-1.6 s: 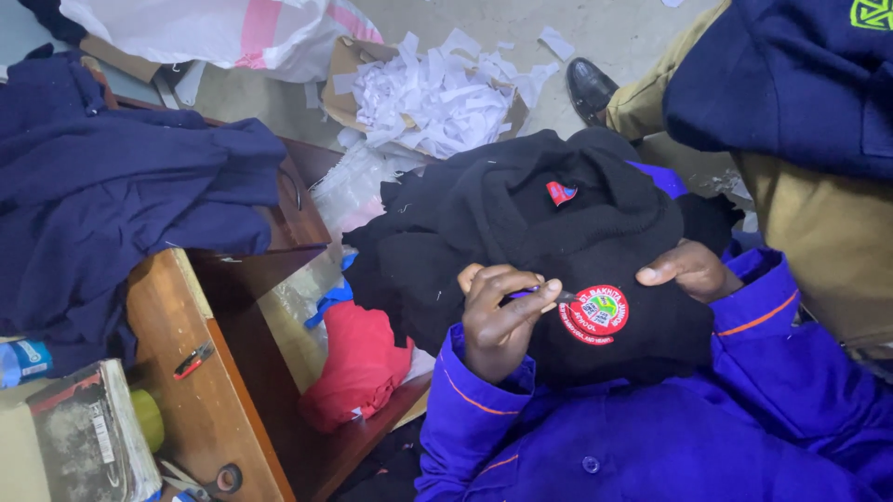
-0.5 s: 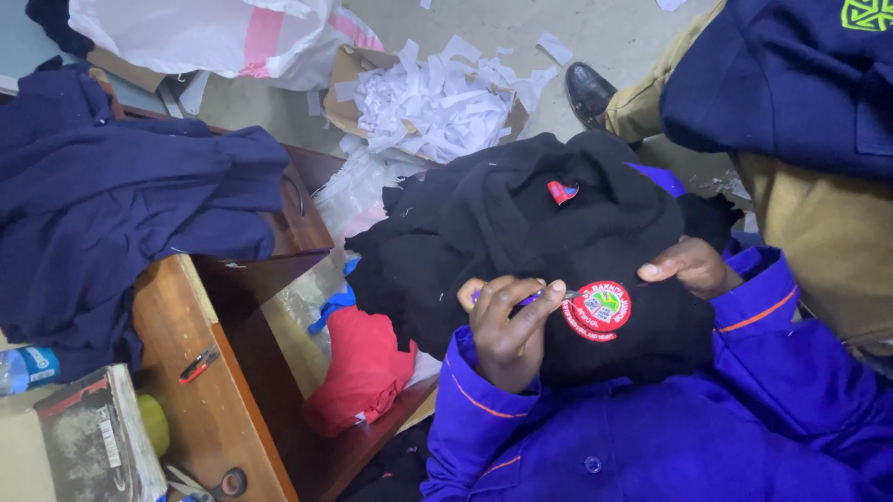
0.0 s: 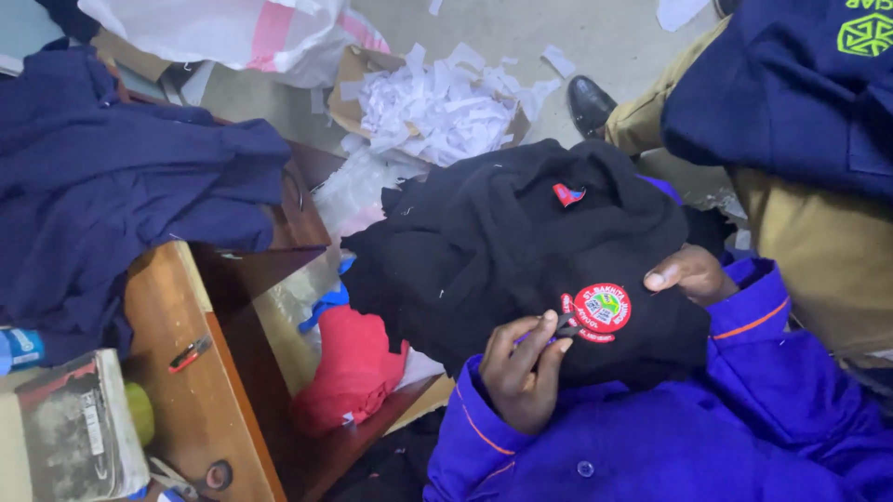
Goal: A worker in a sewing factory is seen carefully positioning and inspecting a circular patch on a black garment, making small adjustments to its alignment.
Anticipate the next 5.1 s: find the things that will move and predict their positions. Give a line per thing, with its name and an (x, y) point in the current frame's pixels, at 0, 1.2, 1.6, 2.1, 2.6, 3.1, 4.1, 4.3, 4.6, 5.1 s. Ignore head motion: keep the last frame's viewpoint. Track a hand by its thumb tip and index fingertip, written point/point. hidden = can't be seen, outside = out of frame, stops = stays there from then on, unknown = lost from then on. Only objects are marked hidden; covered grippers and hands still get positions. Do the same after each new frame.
right hand: (655, 284)/(622, 277) (654, 287)/(615, 284) (653, 281)/(607, 252) (647, 272)/(615, 255) (654, 271)/(620, 257) (653, 275)/(612, 223) (659, 270)/(636, 248) (655, 268)/(607, 268) (652, 262)/(641, 264) (654, 266)/(619, 257)

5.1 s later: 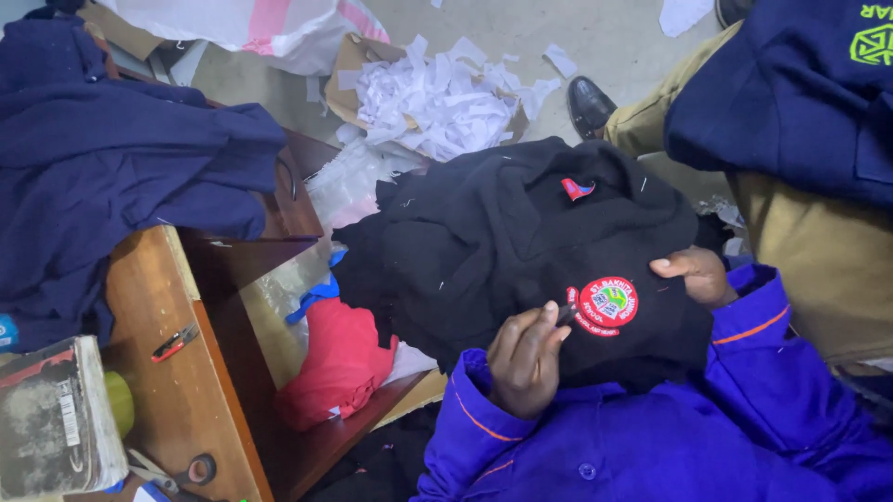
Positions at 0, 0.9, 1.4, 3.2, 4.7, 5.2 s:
black sweater with round red patch: (564, 261) (558, 260) (560, 261) (557, 272) (554, 252) (538, 257)
purple thread snips: (561, 319) (577, 322) (573, 315) (482, 259) hidden (577, 348)
left hand: (561, 328)/(551, 309) (576, 331)/(571, 313) (574, 322)/(587, 307) (477, 275)/(459, 225) (510, 261)/(518, 232) (567, 335)/(599, 297)
right hand: (654, 268)/(618, 258) (653, 273)/(628, 263) (651, 271)/(634, 263) (600, 240)/(567, 256) (628, 296)/(602, 258) (628, 282)/(648, 230)

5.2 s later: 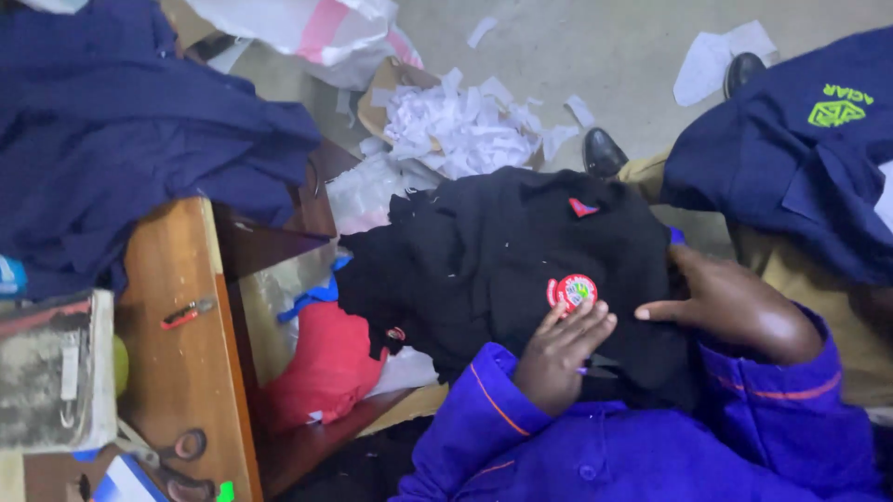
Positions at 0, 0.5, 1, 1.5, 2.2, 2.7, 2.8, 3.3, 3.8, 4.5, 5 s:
purple thread snips: (586, 370) (575, 366) (563, 361) (575, 349) (586, 306) (581, 302) stops
left hand: (577, 357)/(611, 323) (570, 356)/(600, 344) (596, 359)/(619, 357) (573, 321)/(594, 296) (591, 312)/(586, 280) (585, 310)/(580, 279) (582, 310)/(576, 279) (585, 310)/(584, 283) (583, 309)/(581, 281) stops
right hand: (638, 313)/(659, 269) (570, 279)/(577, 251) (576, 261)/(586, 256) (576, 261)/(584, 252) (583, 262)/(583, 259) (584, 269)/(584, 266) (584, 269)/(584, 267) (585, 273)/(581, 269) (586, 271)/(582, 266) stops

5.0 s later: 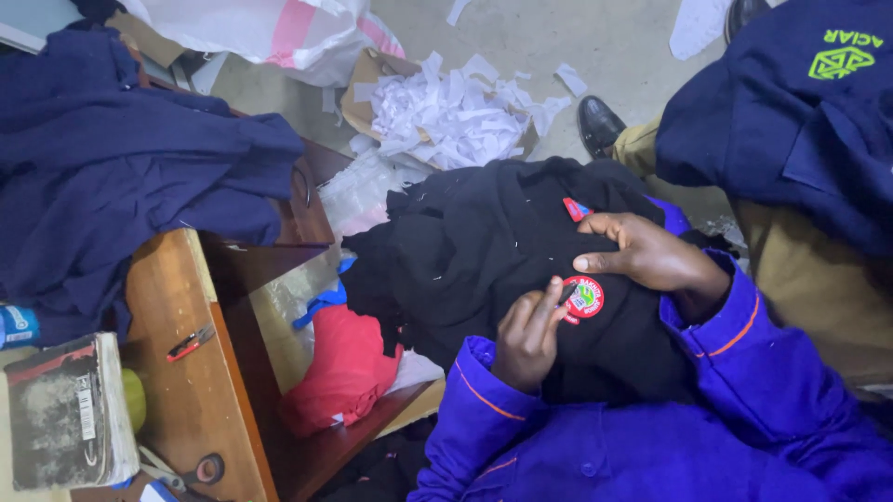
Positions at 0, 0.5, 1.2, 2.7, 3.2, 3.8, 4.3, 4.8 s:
purple thread snips: (562, 300) (571, 321) (551, 338) (560, 324) (564, 326) (572, 318) (575, 313) (571, 304)
left hand: (564, 308)/(559, 278) (573, 330)/(567, 301) (570, 337)/(560, 306) (566, 332)/(561, 311) (570, 333)/(567, 309) (577, 328)/(572, 308) (579, 322)/(573, 301) (575, 316)/(563, 292)
right hand: (568, 262)/(570, 253) (582, 250)/(565, 247) (580, 288)/(558, 244) (586, 283)/(564, 247) (583, 287)/(559, 256) (585, 278)/(564, 252) (576, 279)/(564, 254) (578, 273)/(572, 253)

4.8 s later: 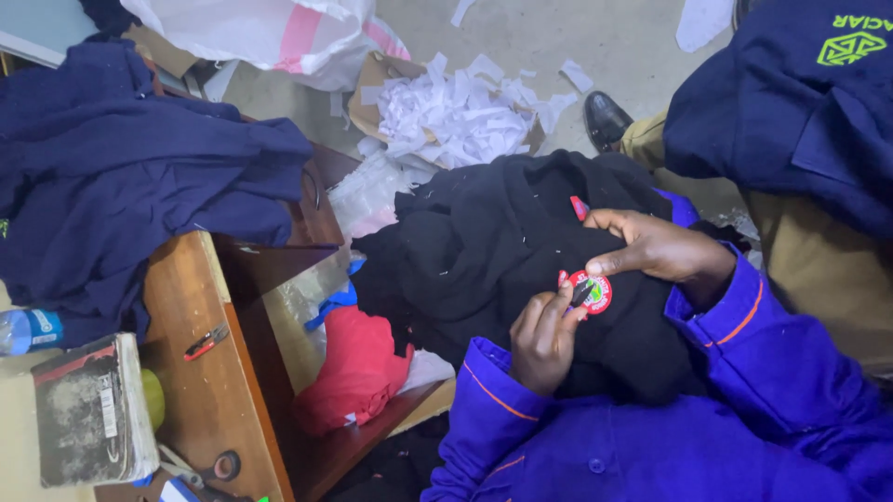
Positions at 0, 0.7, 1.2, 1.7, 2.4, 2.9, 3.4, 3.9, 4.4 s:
left hand: (583, 309)/(570, 286) (583, 306)/(572, 283) (583, 304)/(575, 285) (580, 306)/(574, 284) (582, 306)/(577, 288) (587, 311)/(581, 291) (592, 317)/(587, 298) (593, 321)/(586, 298) (582, 305)/(571, 283)

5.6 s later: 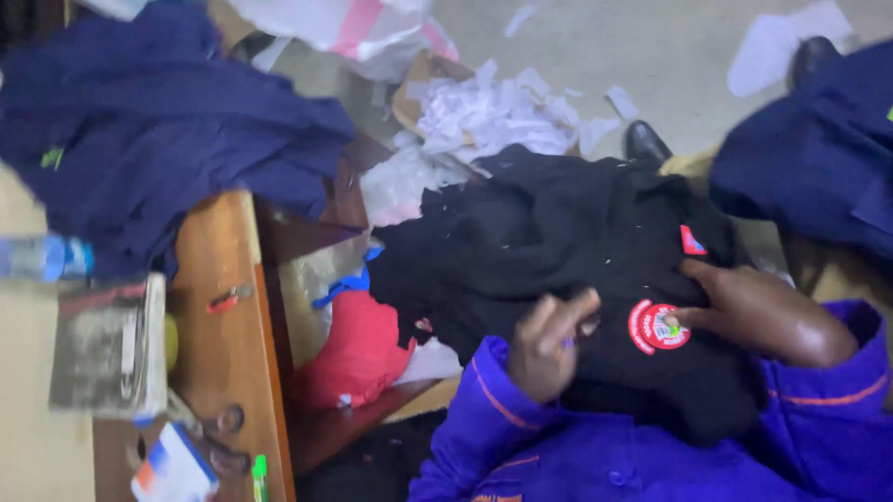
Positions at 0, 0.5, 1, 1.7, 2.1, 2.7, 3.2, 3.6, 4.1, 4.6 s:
black sweater with round red patch: (614, 286) (677, 303) (665, 289) (643, 301) (627, 295) (543, 280) (589, 297) stops
purple thread snips: (572, 337) hidden hidden hidden hidden (348, 350) (449, 371) (586, 401) (466, 354) (270, 336)
black garment with round red patch: hidden (460, 269) (448, 233) (441, 250) (432, 262) (405, 304) (474, 231) (565, 230) (539, 239) (507, 256)
left hand: (587, 326)/(594, 301) (585, 294)/(610, 264) (435, 260)/(471, 264) (454, 260)/(457, 257) (385, 252)/(384, 240) (357, 333)/(347, 321) (548, 386)/(571, 344) (581, 392)/(619, 376) (471, 333)/(472, 299) (294, 293)/(291, 275)
right hand: (677, 326)/(685, 275) (645, 260)/(637, 218) (654, 325)/(625, 293) (644, 328)/(616, 299) (588, 297)/(569, 277) (505, 294)/(485, 269) (580, 224)/(527, 247) (596, 224)/(566, 224) (585, 246)/(568, 213) (550, 328)/(539, 273)

